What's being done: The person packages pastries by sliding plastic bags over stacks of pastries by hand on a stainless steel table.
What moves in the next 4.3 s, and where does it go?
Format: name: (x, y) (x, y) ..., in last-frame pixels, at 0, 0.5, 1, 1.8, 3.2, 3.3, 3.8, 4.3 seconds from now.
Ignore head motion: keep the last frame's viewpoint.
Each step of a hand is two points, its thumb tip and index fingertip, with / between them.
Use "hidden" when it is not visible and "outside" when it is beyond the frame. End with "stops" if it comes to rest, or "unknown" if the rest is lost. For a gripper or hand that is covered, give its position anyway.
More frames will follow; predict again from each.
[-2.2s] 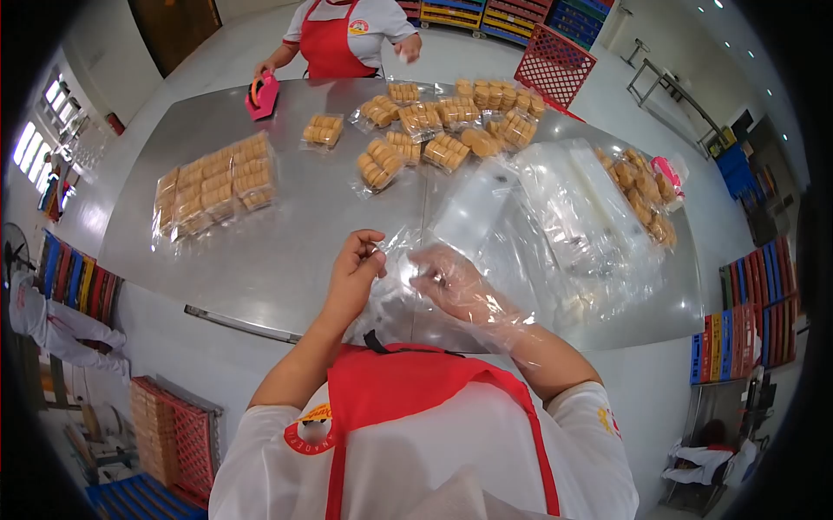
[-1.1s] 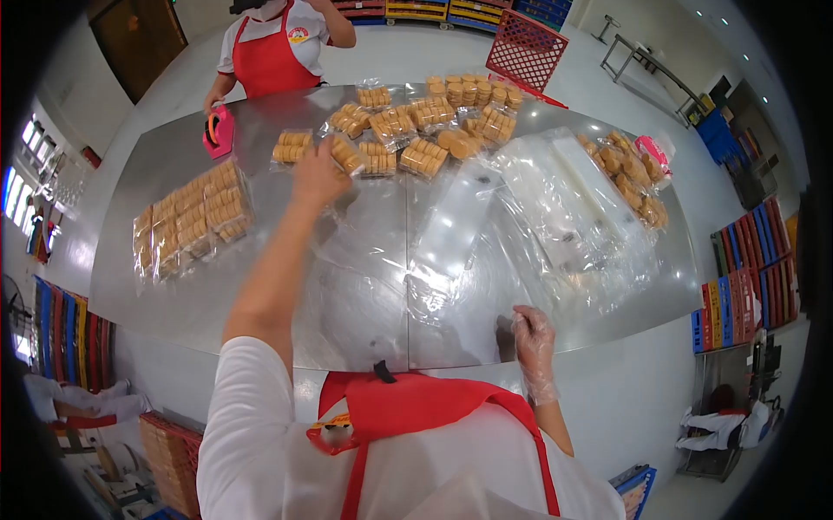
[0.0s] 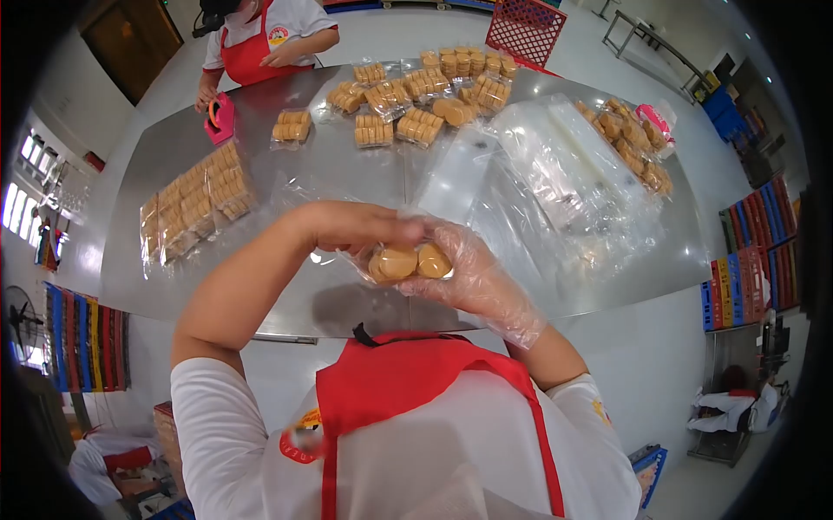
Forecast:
clear plastic bag: (306, 208) (306, 208) (306, 208) (306, 208) (306, 208) (306, 208) (352, 199) (407, 169)
wrapped pack of pastries: (410, 263) (424, 264) (417, 295) (416, 326) (406, 313) (408, 308) (464, 293) (479, 281)
left hand: (411, 227)/(408, 230) (412, 257)/(408, 226) (395, 264)/(388, 267) (408, 289)/(403, 293) (401, 287)/(409, 282) (410, 277)/(412, 270) (390, 266)/(377, 243) (423, 152)/(424, 116)
right hand: (407, 286)/(413, 216) (449, 241)/(440, 222) (429, 260)/(425, 260) (420, 292)/(419, 293) (404, 347)/(403, 267) (397, 338)/(414, 253) (479, 285)/(460, 257) (498, 274)/(461, 251)

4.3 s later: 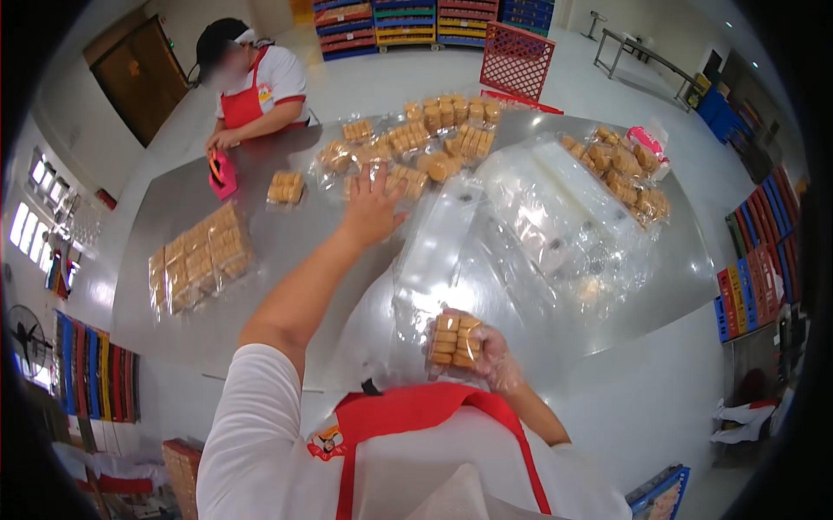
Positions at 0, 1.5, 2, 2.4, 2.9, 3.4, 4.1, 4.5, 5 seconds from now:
clear plastic bag: (377, 240) (330, 304) (339, 300) (351, 294) (363, 292) (368, 290) (370, 301) (384, 317) (393, 285)
wrapped pack of pastries: (457, 341) (446, 331) (443, 328) (444, 328) (446, 328) (446, 326) (447, 326) (443, 293) (420, 305)
left hand: (405, 213)/(402, 178) (297, 348)/(304, 329) (312, 334)/(304, 317) (314, 326)/(312, 303) (339, 326)/(335, 300) (353, 317)/(351, 284) (352, 310)/(358, 306) (350, 308)/(369, 273) (365, 298)/(410, 245)
right hand: (476, 333)/(442, 310) (461, 322)/(434, 301) (458, 317)/(431, 300) (459, 316)/(433, 298) (462, 318)/(436, 300) (462, 317)/(435, 299) (464, 317)/(437, 300) (457, 316)/(452, 247) (410, 338)/(406, 282)

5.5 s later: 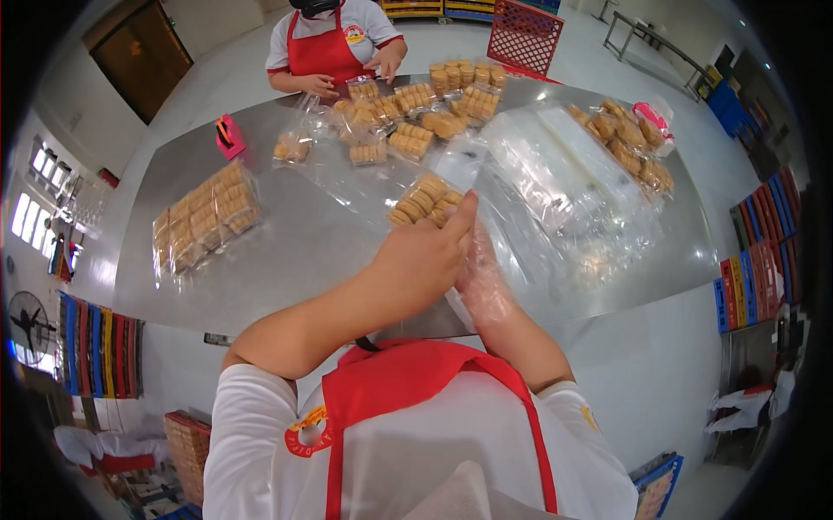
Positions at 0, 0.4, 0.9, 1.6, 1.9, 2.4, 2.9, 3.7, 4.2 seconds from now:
clear plastic bag: (377, 182) (450, 185) (291, 191) (308, 253) (301, 245) (318, 234) stops
wrapped pack of pastries: (424, 205) (427, 149) (324, 212) (328, 237) (319, 229) stops
wrapped pack of pastries: (410, 140) (410, 140) (410, 140) (410, 140) (410, 140) (410, 140) (403, 141) (350, 239) (395, 319)
left hand: (438, 257)/(462, 214) (461, 323)/(495, 289) (259, 170)/(295, 137) (368, 292)/(377, 295) (360, 285)/(370, 291) (369, 294)/(380, 298) (367, 294)/(379, 300) (334, 254)/(316, 221) (363, 283)/(367, 287)
right hand: (451, 205)/(432, 186) (428, 157)/(445, 121) (319, 228)/(298, 170) (321, 251)/(304, 236) (310, 245)/(291, 228) (430, 195)/(425, 182) (386, 157)/(397, 129) (356, 234)/(357, 207) (391, 275)/(391, 279)

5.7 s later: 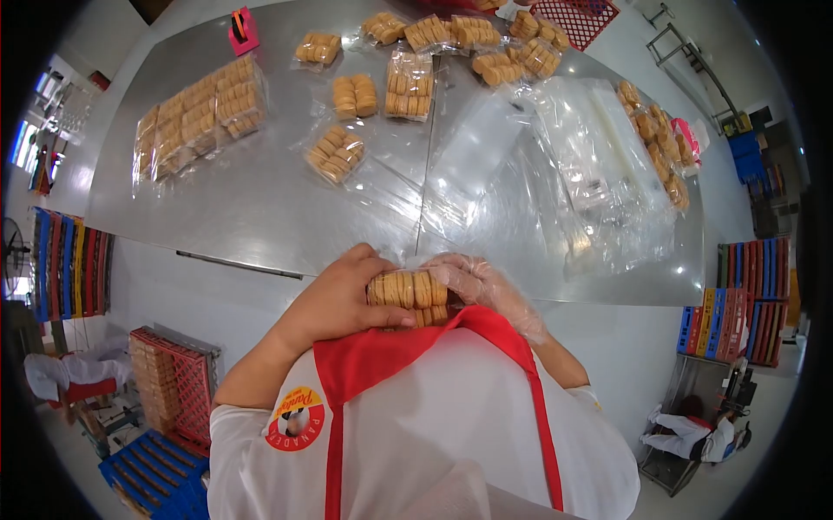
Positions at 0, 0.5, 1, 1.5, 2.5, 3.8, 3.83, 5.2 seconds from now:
clear plastic bag: (375, 182) (375, 182) (381, 177) (381, 175) (392, 195) (366, 202) (364, 204) (352, 178)
wrapped pack of pastries: (335, 155) (335, 155) (335, 155) (333, 154) (347, 178) (336, 162) (335, 164) (329, 141)
wrapped pack of pastries: (409, 298) (482, 213) (546, 243) (495, 200) (385, 190) (347, 166) (346, 168) (335, 148)
left hand: (403, 312)/(392, 271) (459, 204)/(456, 231) (440, 218)/(443, 211) (390, 204)/(416, 180) (449, 263)/(462, 208) (338, 193)/(309, 161) (325, 187)/(300, 165) (323, 165)/(301, 156)
right hand: (438, 270)/(418, 272) (499, 215)/(493, 172) (565, 253)/(558, 212) (508, 221)/(515, 167) (397, 199)/(392, 190) (367, 208)/(365, 198) (365, 200)/(363, 194) (331, 173)/(325, 171)

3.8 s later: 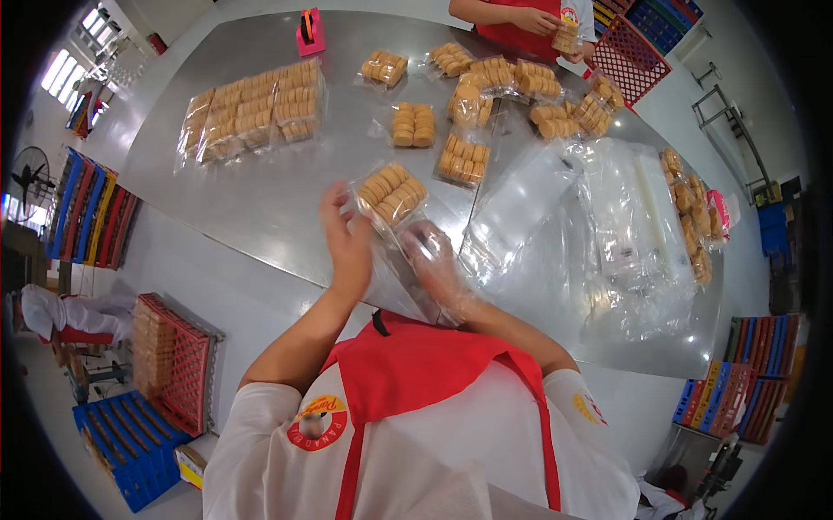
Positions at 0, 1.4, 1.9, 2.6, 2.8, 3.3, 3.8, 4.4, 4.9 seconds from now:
clear plastic bag: (407, 237) (400, 209) (397, 205) (438, 233) (425, 236) (402, 203) (393, 201) (433, 204) (446, 245)
wrapped pack of pastries: (385, 190) (382, 166) (382, 161) (429, 254) (427, 260) (396, 233) (389, 233) (413, 246) (410, 219)
wrapped pack of pastries: (397, 199) (389, 176) (388, 171) (429, 231) (424, 230) (401, 206) (394, 203) (425, 221) (437, 200)
left hand: (376, 216)/(354, 188) (375, 191)/(354, 175) (381, 220)/(386, 198) (401, 196)/(408, 189) (394, 266)/(391, 209) (403, 257)/(402, 211) (376, 157)/(388, 135) (391, 181)/(434, 152) (484, 325)/(507, 289)
right hand: (410, 234)/(408, 226) (381, 200)/(375, 197) (406, 257)/(404, 250) (496, 283)/(498, 262) (471, 291)/(482, 235) (418, 273)/(440, 200) (470, 227)/(468, 204) (473, 215)/(436, 192) (455, 213)/(447, 220)

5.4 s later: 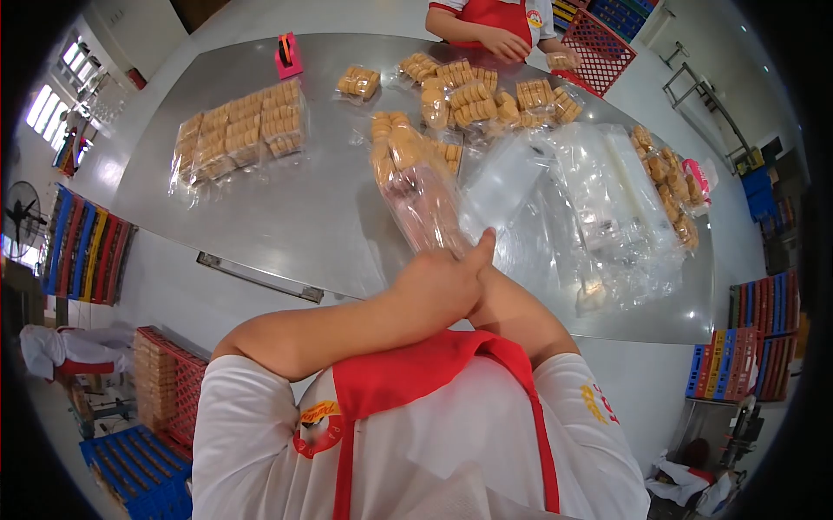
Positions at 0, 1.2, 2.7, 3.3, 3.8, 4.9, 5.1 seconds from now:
clear plastic bag: (420, 195) (361, 195) (371, 185) (357, 207) stops
wrapped pack of pastries: (388, 166) (368, 232) stops
wrapped pack of pastries: (410, 148) (368, 207) stops
wrapped pack of pastries: (471, 104) (471, 104) (471, 104) (467, 104) (490, 160) (480, 319) (478, 321)
left hand: (457, 285)/(480, 253) (333, 173)/(346, 167) (334, 164)/(352, 124) (321, 207)/(320, 206) (289, 184)/(287, 171) (472, 272)/(464, 277) (480, 278)/(469, 284)
right hand: (396, 199)/(401, 200) (412, 177)/(389, 192) (410, 166)/(401, 141) (478, 127)/(475, 134) (496, 103)/(502, 99) (505, 280)/(494, 286) (495, 282)/(486, 287)

